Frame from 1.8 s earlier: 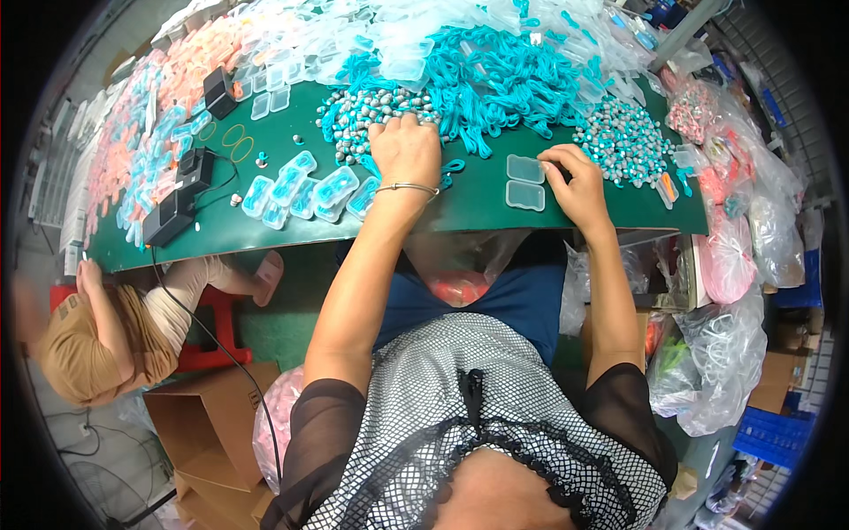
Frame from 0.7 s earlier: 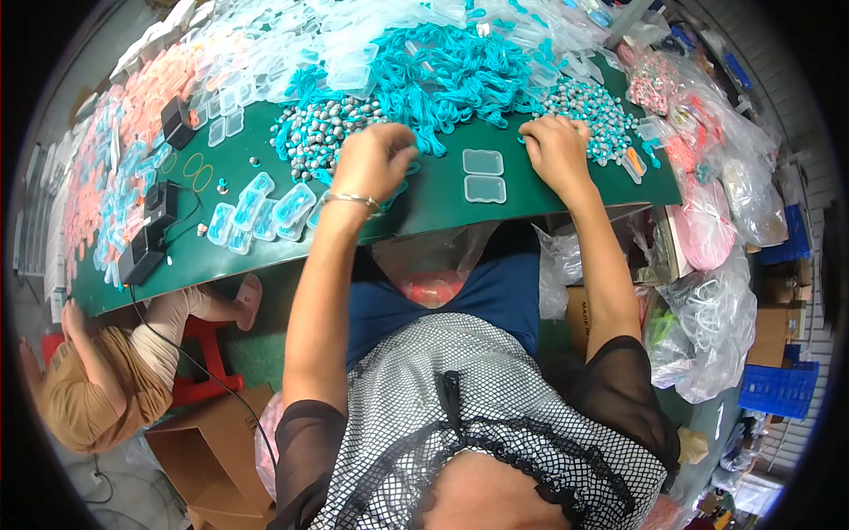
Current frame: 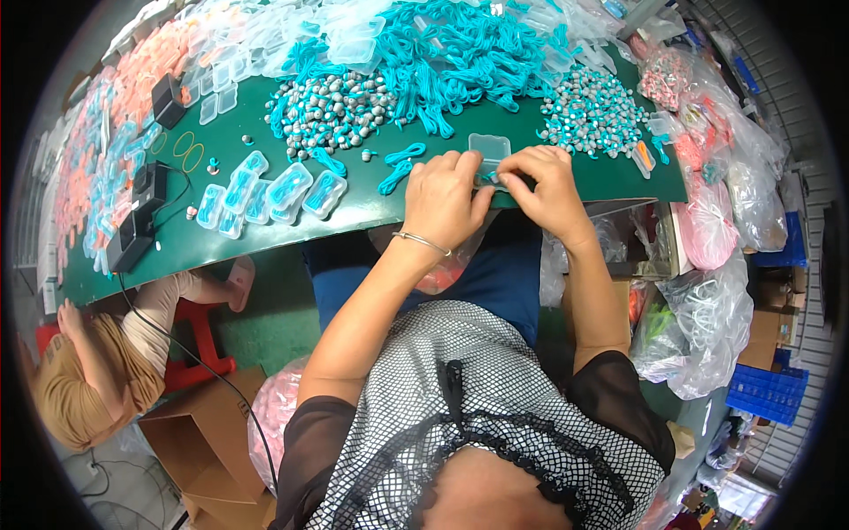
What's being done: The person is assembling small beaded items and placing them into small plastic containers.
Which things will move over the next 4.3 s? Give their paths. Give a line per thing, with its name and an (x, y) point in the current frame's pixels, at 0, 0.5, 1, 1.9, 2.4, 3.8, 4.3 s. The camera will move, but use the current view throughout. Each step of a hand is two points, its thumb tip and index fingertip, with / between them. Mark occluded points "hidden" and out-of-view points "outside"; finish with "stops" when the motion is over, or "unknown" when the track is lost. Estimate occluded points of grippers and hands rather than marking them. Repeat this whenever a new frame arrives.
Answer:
clear hinged plastic case: (488, 160) (481, 168) (474, 176) (489, 187) (448, 193) (195, 124) hidden
filled clear plastic case: (289, 185) (289, 185) (289, 185) (289, 185) (289, 185) (262, 167) (272, 156)
filled clear plastic case: (231, 221) (231, 221) (231, 221) (231, 221) (231, 221) (224, 193) (231, 182)
filled clear plastic case: (239, 189) (239, 189) (239, 189) (239, 189) (239, 189) (197, 133) hidden
teal cord bundle: (405, 154) (400, 156) (477, 180) (481, 191) hidden hidden hidden
left hand: (488, 188)/(479, 164) (486, 204)/(474, 185) (474, 210)/(462, 173) (477, 207)/(468, 168) (440, 213)/(419, 200) (265, 200)/(245, 166) (272, 190)/(251, 160)
right hand: (505, 179)/(504, 174) (419, 154)/(408, 140) (500, 183)/(496, 169) (495, 199)/(494, 177) (446, 203)/(441, 183) (170, 138)/(180, 139) (104, 124)/(107, 114)

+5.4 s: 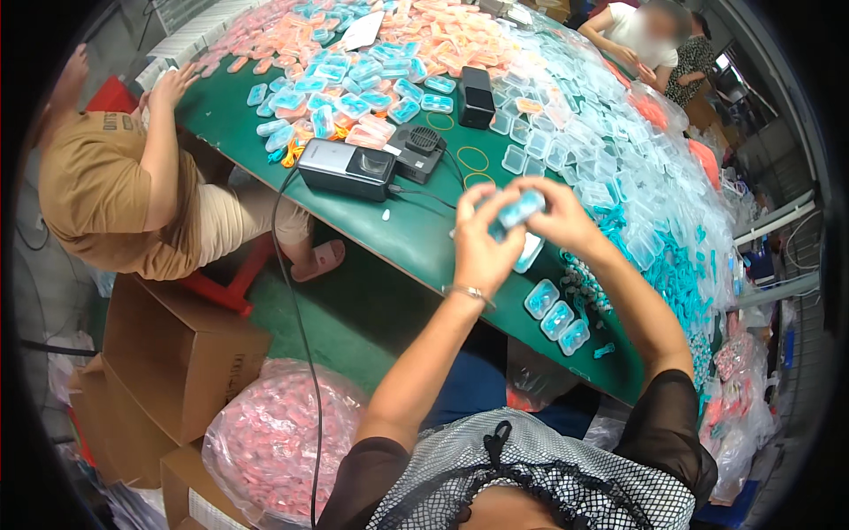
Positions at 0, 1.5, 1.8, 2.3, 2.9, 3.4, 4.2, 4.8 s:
clear hinged plastic case: hidden hidden hidden hidden hidden (679, 270) (608, 355) (613, 354)
filled clear plastic case: (573, 337) (567, 341) (536, 235) hidden hidden hidden hidden hidden
filled clear plastic case: (557, 321) (558, 332) (521, 217) hidden hidden hidden hidden hidden
filled clear plastic case: (541, 299) (551, 324) (500, 228) hidden hidden hidden hidden hidden
left hand: (516, 227)/(514, 195) (539, 339)/(554, 300) (525, 241)/(513, 197) (393, 50)/(381, 41) (552, 323)/(561, 306) (560, 326)/(566, 317) (578, 315)/(581, 311) (606, 370)/(610, 366)
right hand: (522, 217)/(510, 193) (548, 350)/(561, 317) (527, 236)/(531, 196) (450, 58)/(450, 46) (636, 277)/(645, 257) (688, 272)/(694, 261) (663, 365)/(666, 360) (620, 376)/(624, 375)

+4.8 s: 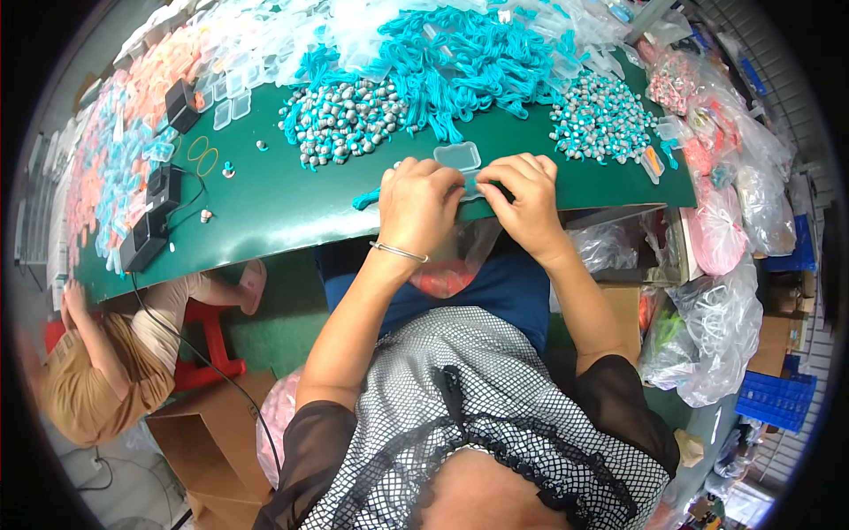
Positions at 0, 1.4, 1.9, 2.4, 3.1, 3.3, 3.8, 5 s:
clear hinged plastic case: (462, 170) (462, 175) (464, 175) (476, 185) (273, 204) (268, 209) stops
clear hinged plastic case: hidden hidden hidden hidden hidden hidden (426, 51) (551, 172)
clear hinged plastic case: hidden hidden hidden hidden hidden hidden (411, 53) (472, 152)
clear hinged plastic case: hidden hidden hidden hidden hidden hidden (406, 61) (499, 153)
left hand: (458, 193)/(457, 185) (460, 210)/(449, 175) (460, 210)/(451, 176) (466, 198)/(460, 172) (279, 221)/(261, 205) (284, 215)/(265, 195) (371, 177)/(360, 163) (392, 187)/(391, 171)
right hand: (482, 187)/(484, 183) (483, 178)/(481, 164) (476, 172)/(474, 156) (483, 201)/(478, 174) (389, 72)/(348, 35) (397, 80)/(341, 49) (431, 89)/(431, 65) (555, 176)/(560, 155)

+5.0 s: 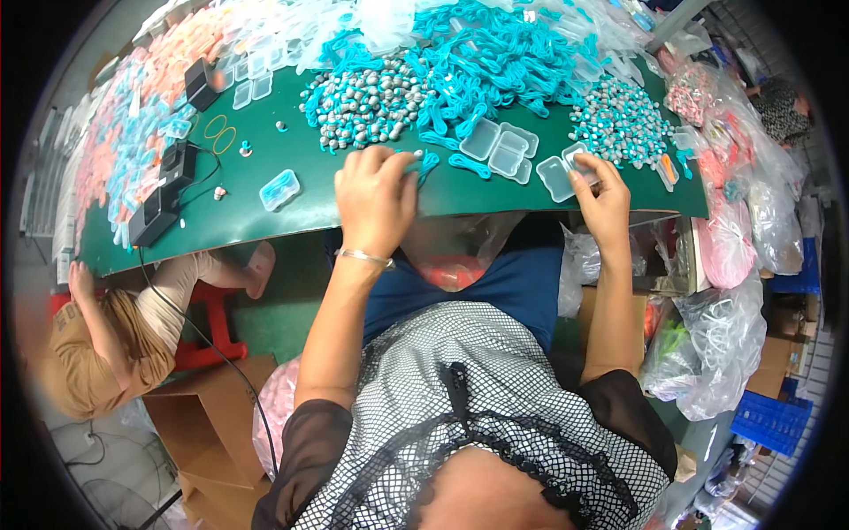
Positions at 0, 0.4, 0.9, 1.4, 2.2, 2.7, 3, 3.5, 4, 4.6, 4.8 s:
clear hinged plastic case: (568, 172) (559, 177) (547, 180) (547, 178) (547, 167) (551, 173) (546, 176) (541, 179) (547, 184) (553, 205) (458, 185)
teal cord bundle: hidden hidden hidden hidden hidden (536, 106) (547, 121) (541, 190) (546, 190) hidden hidden
left hand: (411, 175)/(412, 159) (409, 151)/(407, 148) (463, 191)/(463, 180) (484, 202)/(482, 189) (553, 192)/(549, 185) (549, 203)/(544, 171) (540, 207)/(538, 172) (535, 212)/(534, 174) (537, 211)/(539, 164) (540, 221)/(540, 199) (446, 203)/(434, 182)
right hand: (573, 176)/(578, 155) (572, 200)/(576, 182) (543, 212)/(563, 193) (577, 146)/(581, 139) (561, 190)/(566, 180) (538, 115)/(546, 99) (564, 133)/(568, 121) (561, 189)/(559, 182) (557, 171)/(561, 156) (549, 209)/(550, 192) (509, 192)/(503, 166)

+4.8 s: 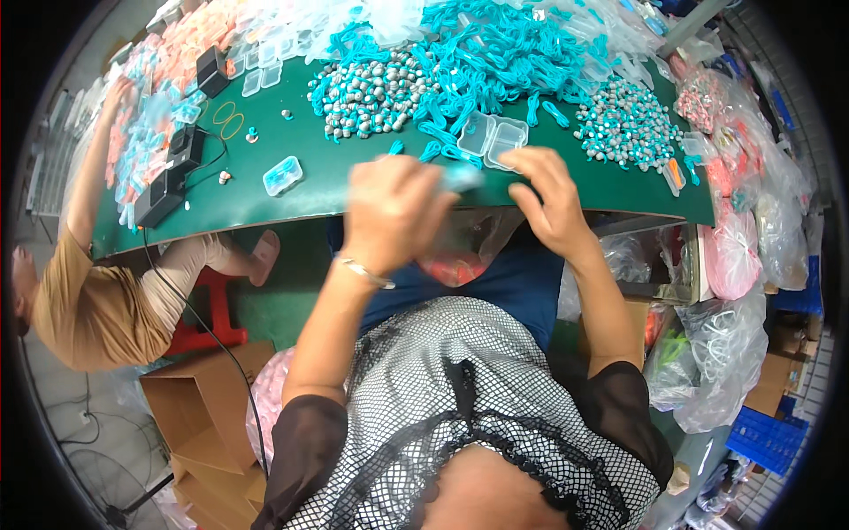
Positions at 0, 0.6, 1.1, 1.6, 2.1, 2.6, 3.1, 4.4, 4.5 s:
clear hinged plastic case: (459, 178) (312, 148) (305, 157) stops
clear hinged plastic case: (491, 139) (535, 150) (556, 170) stops
teal cord bundle: (554, 114) (554, 114) (554, 114) (554, 114) (554, 114) (554, 114) (554, 114) (554, 178) (556, 177)
grey and teal bead piece: hidden hidden hidden (395, 121) (521, 178) (540, 178) (557, 179) hidden hidden
left hand: (446, 195)/(436, 173) (334, 167)/(323, 149) (397, 129)/(389, 125) (393, 122)/(392, 111) (518, 183)/(519, 172) (543, 175)/(550, 173) (545, 187)/(546, 171) (541, 199)/(545, 164) (540, 201)/(543, 170)
right hand: (510, 187)/(506, 160) (539, 185)/(554, 158) (542, 198)/(564, 178) (596, 158)/(605, 149) (579, 137)/(579, 130) (570, 187)/(565, 178) (573, 166)/(573, 158) (571, 181)/(565, 171) (571, 178)/(564, 167)

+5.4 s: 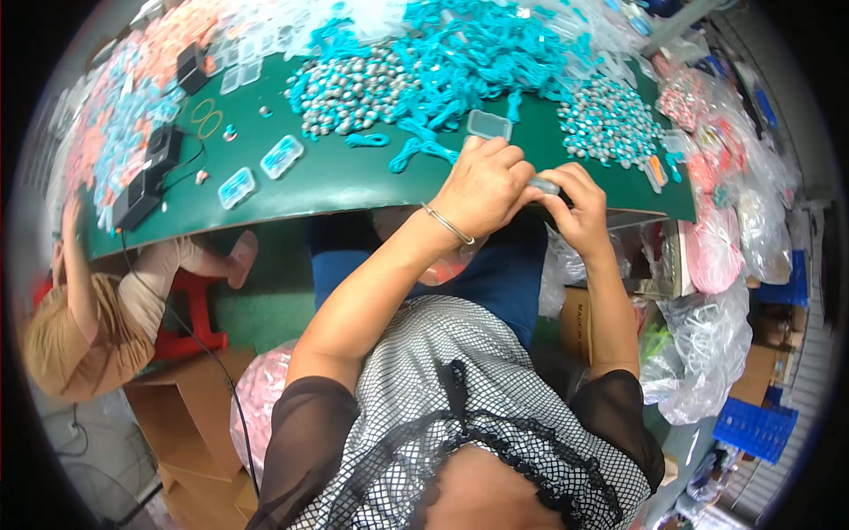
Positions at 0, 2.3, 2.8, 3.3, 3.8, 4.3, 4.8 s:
clear hinged plastic case: (544, 187) (258, 145) stops
clear hinged plastic case: (488, 131) (488, 131) (488, 131) (488, 131) (495, 150) (490, 155) (488, 152)
teal cord bundle: (513, 105) (513, 105) (513, 105) (513, 105) (513, 105) (525, 117) (489, 166)
grey and teal bead piece: hidden hidden (449, 146) (474, 159) (496, 170) (484, 175) hidden
small grey and teal bead piece: hidden hidden hidden (534, 154) (502, 173) (502, 177) hidden
left hand: (530, 193)/(523, 176) (362, 111)/(362, 108) (449, 155)/(448, 141) (483, 174)/(488, 163) (487, 182)/(487, 162) (485, 194)/(481, 154) (485, 195)/(477, 153)
right hand: (538, 195)/(541, 179) (580, 150)/(580, 143) (565, 129)/(566, 123) (544, 149)/(545, 142) (506, 165)/(504, 160) (531, 129)/(533, 118) (513, 170)/(505, 159)

